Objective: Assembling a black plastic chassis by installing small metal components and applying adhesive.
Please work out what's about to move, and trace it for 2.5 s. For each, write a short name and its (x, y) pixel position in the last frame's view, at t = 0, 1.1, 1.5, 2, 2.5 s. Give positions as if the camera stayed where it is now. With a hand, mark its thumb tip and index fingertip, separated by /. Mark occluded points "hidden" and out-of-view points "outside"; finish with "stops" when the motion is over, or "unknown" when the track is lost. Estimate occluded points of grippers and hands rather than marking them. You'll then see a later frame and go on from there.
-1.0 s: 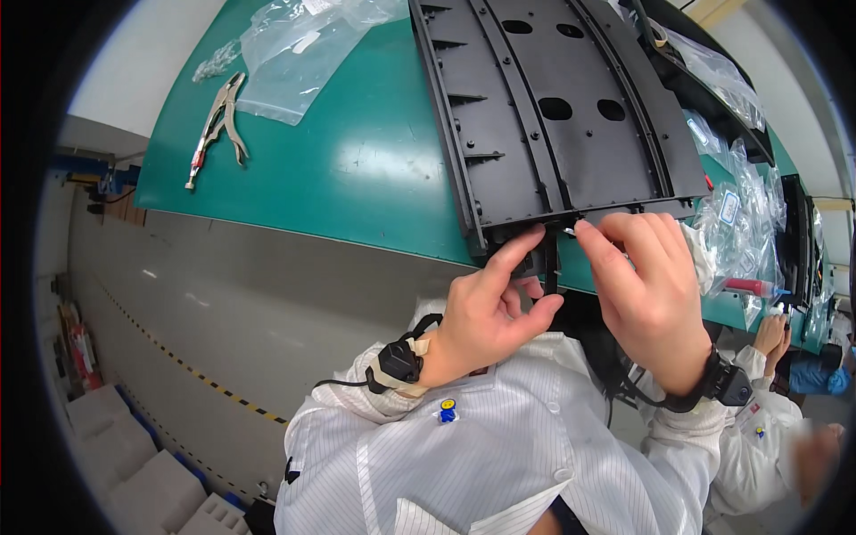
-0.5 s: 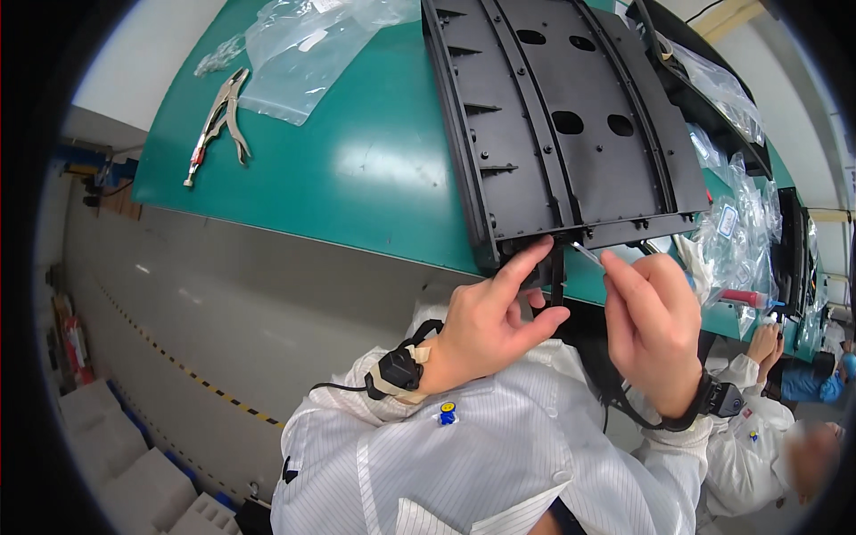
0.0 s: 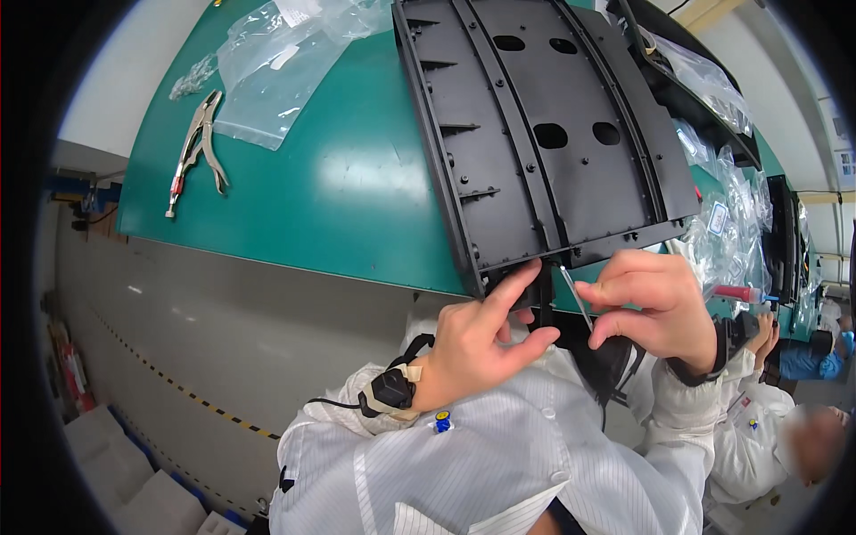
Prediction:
silver hex key: (578, 300) (517, 278) (520, 311) (588, 260) (600, 247)
right hand: (595, 347)/(586, 288) (537, 279)/(553, 242) (554, 298)/(554, 279) (631, 275)/(614, 242) (613, 281)/(593, 244)

